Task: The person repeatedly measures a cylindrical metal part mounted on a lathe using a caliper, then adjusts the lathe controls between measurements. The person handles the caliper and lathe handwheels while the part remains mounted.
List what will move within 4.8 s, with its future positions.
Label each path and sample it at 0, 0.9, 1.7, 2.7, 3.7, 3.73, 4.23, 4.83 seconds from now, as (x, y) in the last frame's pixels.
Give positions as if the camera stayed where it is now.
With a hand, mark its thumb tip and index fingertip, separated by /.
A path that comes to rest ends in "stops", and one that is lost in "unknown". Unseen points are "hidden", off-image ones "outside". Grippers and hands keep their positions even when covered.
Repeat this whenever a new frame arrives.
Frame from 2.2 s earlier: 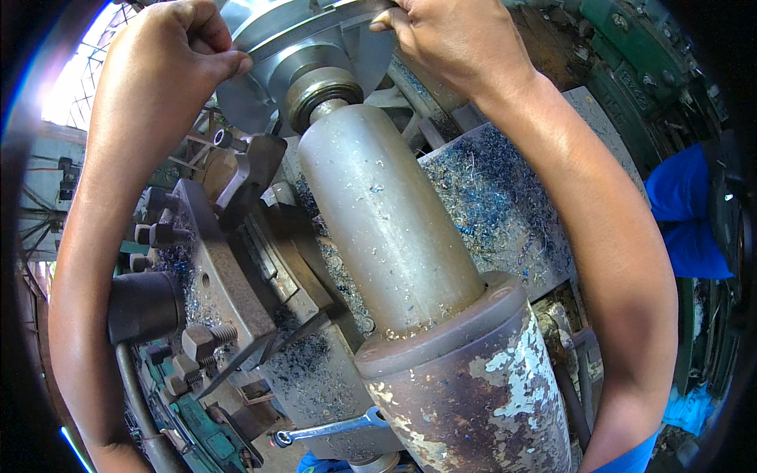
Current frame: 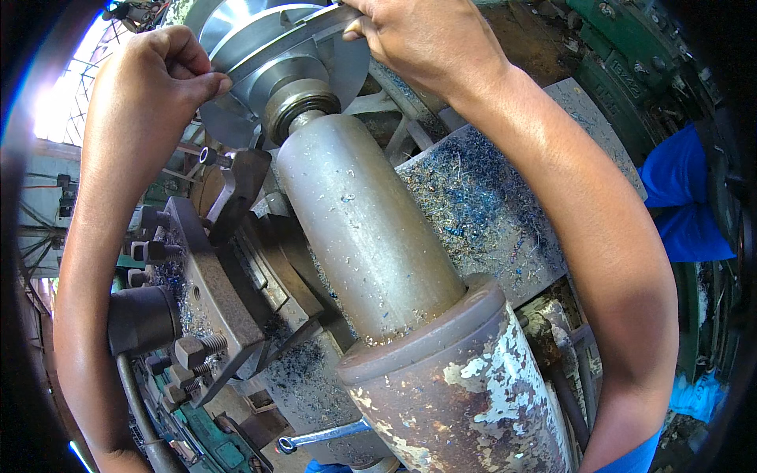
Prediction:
steel vernier caliper: (296, 39) (280, 17) hidden hidden outside outside (285, 439) (262, 423)
thin control lever with red knob: hidden hidden hidden hidden outside outside (414, 414) (415, 411)
left hand: (216, 84)/(198, 84) (210, 76)/(191, 67) unknown
right hand: (356, 13)/(361, 15) (363, 11)/outside unknown

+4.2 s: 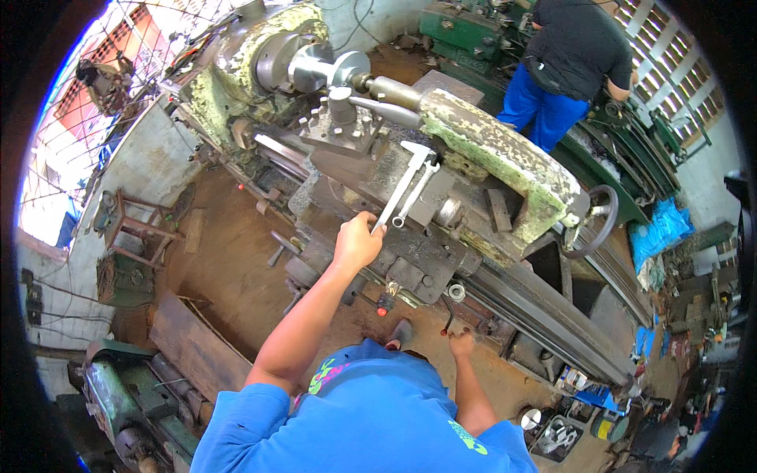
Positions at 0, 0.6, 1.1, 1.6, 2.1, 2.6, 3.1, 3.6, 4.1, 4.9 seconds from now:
steel vernier caliper: (401, 187) (381, 195) stops
dark carriage handwheel: (286, 244) (286, 244) (313, 250) (310, 265) (305, 268) (302, 275) (301, 274) (299, 264) (300, 265) (303, 270)
left hand: (383, 229)/(373, 221) (270, 252)/(270, 249) (303, 240)/(282, 243) (294, 246)/(281, 248) (289, 248)/(287, 252) stops
right hand: (448, 333)/(465, 329) (420, 341)/(450, 327) (351, 315)/(364, 314) (302, 280)/(329, 279) (296, 275)/(343, 286) (296, 276)/(345, 281) (294, 279)/(344, 282) (295, 278)/(343, 292) (296, 275)/(343, 282) (297, 278)/(348, 284)

